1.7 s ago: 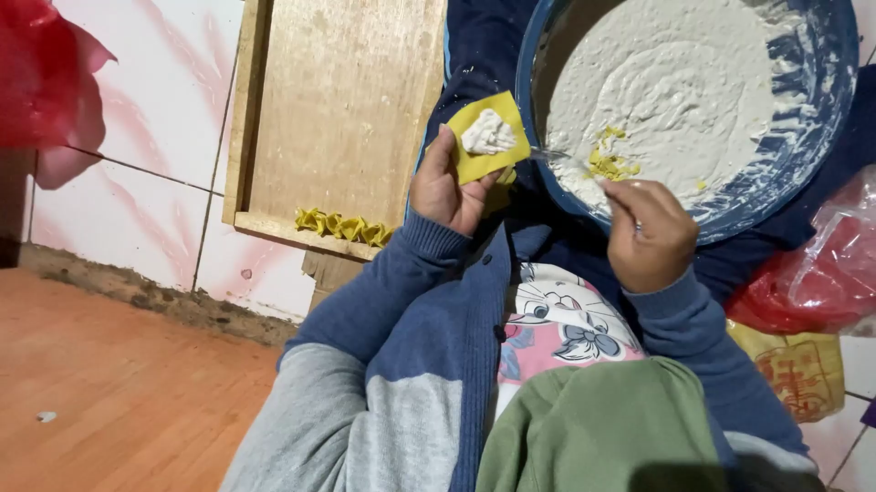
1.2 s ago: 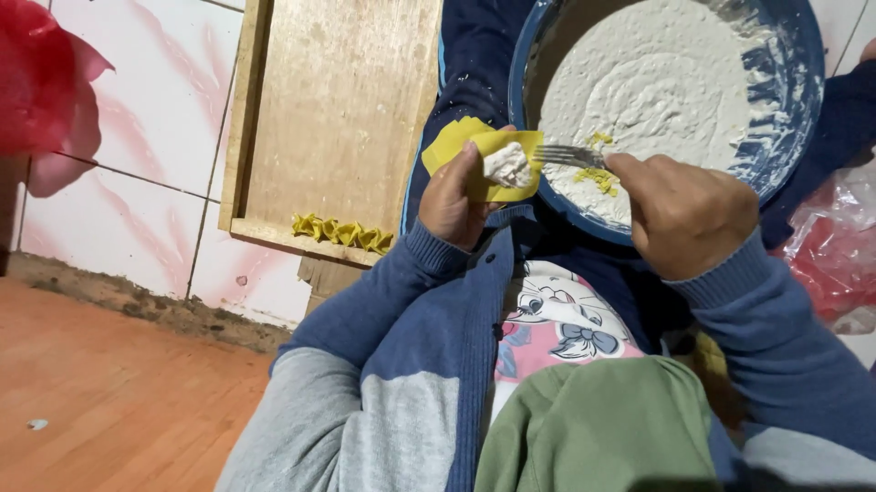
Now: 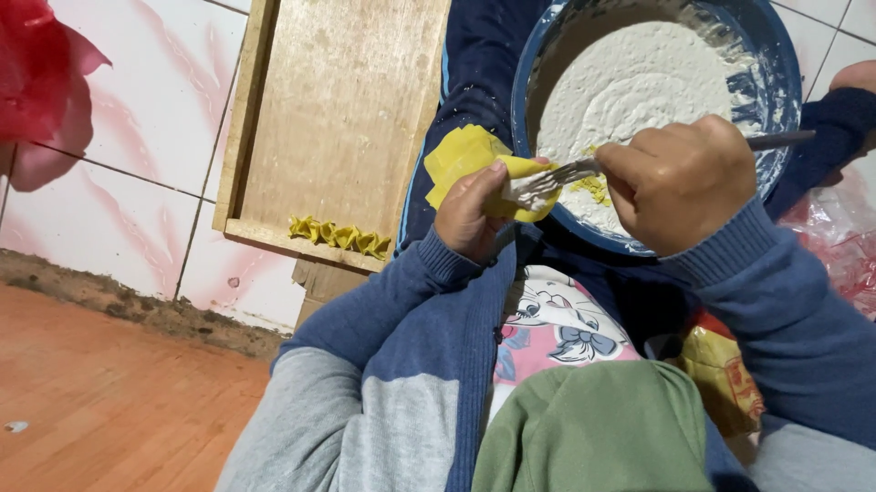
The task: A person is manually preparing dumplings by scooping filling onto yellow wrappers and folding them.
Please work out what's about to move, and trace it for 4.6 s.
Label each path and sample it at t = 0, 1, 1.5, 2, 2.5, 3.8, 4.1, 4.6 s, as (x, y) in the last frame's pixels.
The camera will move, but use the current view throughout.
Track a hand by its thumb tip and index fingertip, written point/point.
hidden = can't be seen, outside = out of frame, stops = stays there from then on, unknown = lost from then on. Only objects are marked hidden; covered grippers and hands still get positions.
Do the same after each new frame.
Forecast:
metal fork: (591, 167) (557, 182) (559, 179) (586, 148) (584, 148) (574, 178) (592, 185) (582, 175)
yellow dumpling wrapper with filling: (526, 189) (512, 167) (503, 163) (505, 158) (531, 185) (517, 168) (516, 167) (526, 180)
left hand: (498, 166)/(534, 166) (480, 154)/(515, 134) (464, 149)/(496, 130) (464, 145)/(494, 123) (480, 167)/(518, 149) (498, 204)/(511, 173) (494, 204)/(508, 169) (500, 211)/(518, 185)
right hand: (612, 149)/(613, 152) (588, 197)/(568, 166) (588, 193)/(563, 174) (556, 190)/(565, 171) (567, 165)/(576, 164) (613, 187)/(590, 159) (636, 203)/(604, 163) (628, 185)/(595, 151)

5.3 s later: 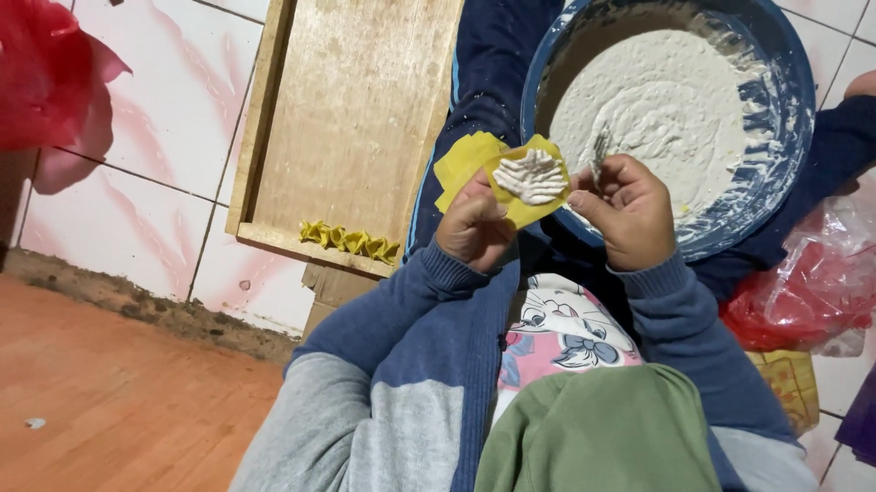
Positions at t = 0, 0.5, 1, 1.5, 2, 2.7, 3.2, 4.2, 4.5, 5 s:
metal fork: (598, 164) (607, 168) (610, 170) (602, 182) (571, 193) (593, 189) (589, 178) (571, 176) (597, 167) (581, 177)
yellow dumpling wrapper with filling: (530, 179) (551, 194) (553, 204) (527, 175) (525, 176) (518, 177) (526, 187) stops
left hand: (504, 211)/(515, 154) (505, 199)/(547, 167) (507, 191)/(545, 178) (479, 159)/(530, 145) (490, 168)/(527, 145) (478, 162)/(521, 142) (487, 173)/(515, 169) (491, 174)/(517, 176) (490, 176)/(514, 179) (494, 167)/(538, 156)
right hand: (571, 198)/(589, 173) (613, 183)/(599, 154) (619, 183)/(599, 153) (641, 196)/(612, 161) (609, 213)/(583, 181) (641, 203)/(606, 175) (626, 179)/(605, 161) (603, 175)/(585, 157) (634, 160)/(614, 149) (615, 173)/(597, 159)

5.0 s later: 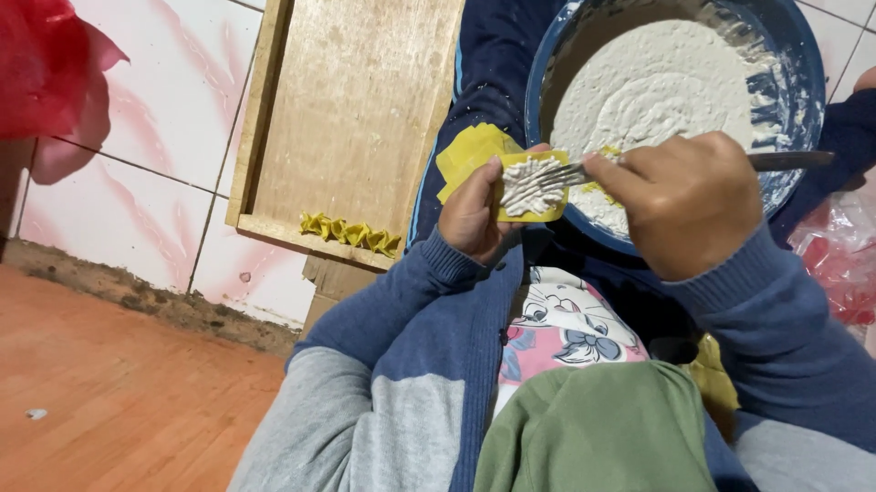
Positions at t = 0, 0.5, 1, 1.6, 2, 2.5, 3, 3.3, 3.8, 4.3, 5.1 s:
metal fork: (583, 172) (577, 167) (584, 177) (565, 189) (602, 176) (587, 193) (585, 189) (624, 176) (591, 163) (621, 155) (608, 184)
yellow dumpling wrapper with filling: (532, 186) (536, 195) (521, 172) (514, 168) (499, 156) stops
left hand: (496, 163)/(540, 152) (501, 174)/(539, 175) (478, 150)/(521, 142) (467, 158)/(493, 145) (450, 144)/(494, 122) (450, 141)/(495, 121) (450, 143)/(497, 122) (440, 139)/(486, 116) (443, 138)/(486, 118) (442, 134)/(485, 119) (442, 139)/(494, 120)
right hand: (618, 168)/(600, 154) (607, 156)/(595, 147) (622, 178)/(599, 164) (605, 194)/(576, 181) (634, 177)/(621, 163) (618, 204)/(600, 188) (615, 203)/(600, 182) (644, 173)/(641, 179) (602, 158)/(599, 165) (632, 172)/(639, 166) (621, 200)/(627, 193)

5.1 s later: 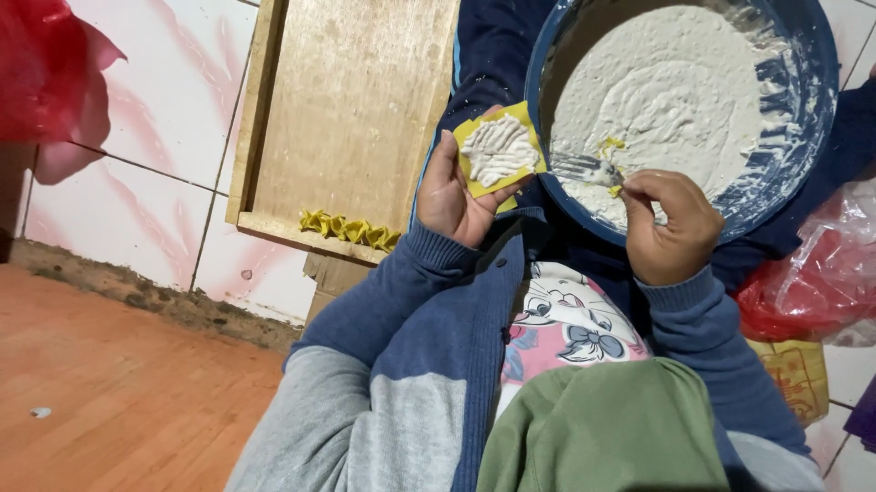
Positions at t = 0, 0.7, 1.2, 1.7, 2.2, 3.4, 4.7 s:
metal fork: (613, 176) (628, 175) (603, 170) (604, 161) (596, 178) (654, 136) (582, 190)
yellow dumpling wrapper with filling: (498, 149) (503, 156) (545, 207) (552, 215) (551, 216) (531, 185) (537, 203)
left hand: (443, 133)/(495, 112) (447, 137)/(499, 118) (497, 146)/(543, 180) (521, 161)/(558, 185) (519, 156)/(557, 187) (487, 140)/(543, 148) (521, 159)/(558, 181)
right hand: (627, 192)/(633, 186) (643, 189)/(648, 180) (634, 171)/(616, 161) (626, 158)/(616, 151) (633, 167)/(607, 169) (655, 157)/(662, 146) (544, 189)/(557, 186)

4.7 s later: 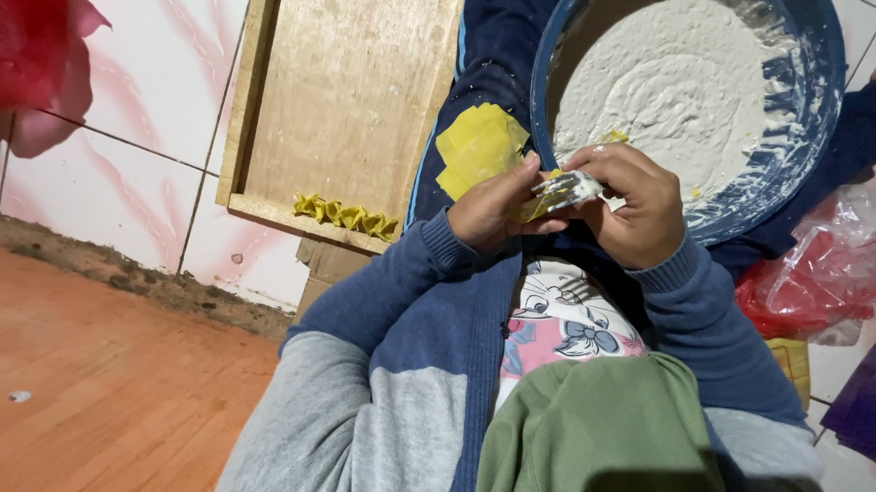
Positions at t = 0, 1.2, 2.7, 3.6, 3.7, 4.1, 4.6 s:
metal fork: (593, 187) (629, 160) (593, 203) (631, 174) (631, 175) (616, 174) (610, 171)
yellow dumpling wrapper with filling: (543, 198) (555, 168) (546, 202) (570, 199) (570, 200) (568, 193) (573, 184)
left hand: (529, 152)/(563, 176) (522, 158)/(557, 152) (548, 199)/(557, 173) (542, 209)/(560, 178) (546, 211)/(562, 180) (552, 207)/(559, 171) (554, 204)/(567, 156)
right hand: (554, 185)/(567, 182) (588, 166)/(594, 166) (567, 195)/(556, 193) (598, 194)/(597, 198) (598, 193)/(598, 197) (562, 217)/(580, 190) (561, 191)/(577, 174)

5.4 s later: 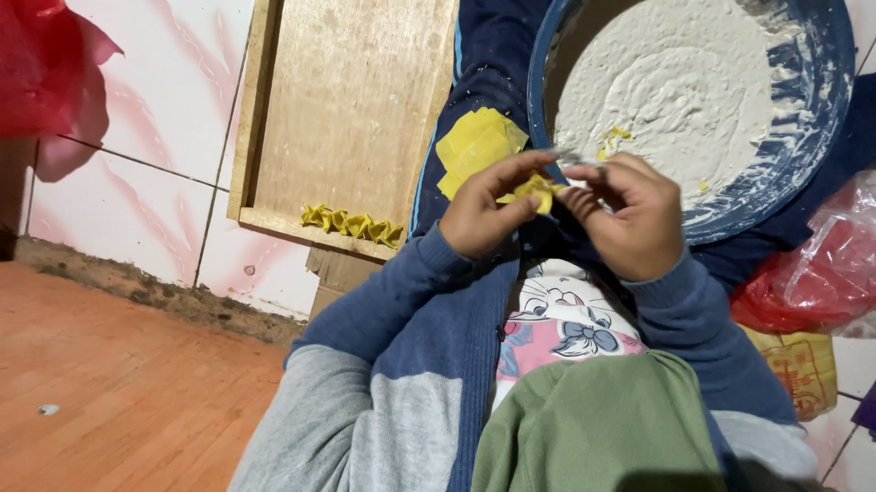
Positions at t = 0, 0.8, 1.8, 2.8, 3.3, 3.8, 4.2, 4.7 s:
metal fork: (586, 164) (651, 165) (648, 182) (655, 175) (635, 174) (607, 170) (608, 167) (615, 180)
yellow dumpling wrapper with filling: (535, 191) (314, 151) (280, 185) (301, 199) stops
yellow dumpling wrapper: hidden (499, 139) (499, 139) (499, 139) (486, 144) (486, 154) (488, 161) (475, 159)
left hand: (539, 200)/(550, 158) (326, 154)/(317, 147) (286, 183)/(283, 188) (493, 188)/(490, 180) (495, 189)/(497, 174) (498, 179)/(497, 177) (471, 156)/(471, 166) (452, 154)/(464, 136)
right hand: (562, 184)/(567, 172) (629, 182)/(621, 170) (624, 189)/(617, 176) (631, 193)/(626, 174) (654, 177)/(642, 155) (627, 178)/(615, 176) (634, 174)/(614, 160) (636, 195)/(625, 189)

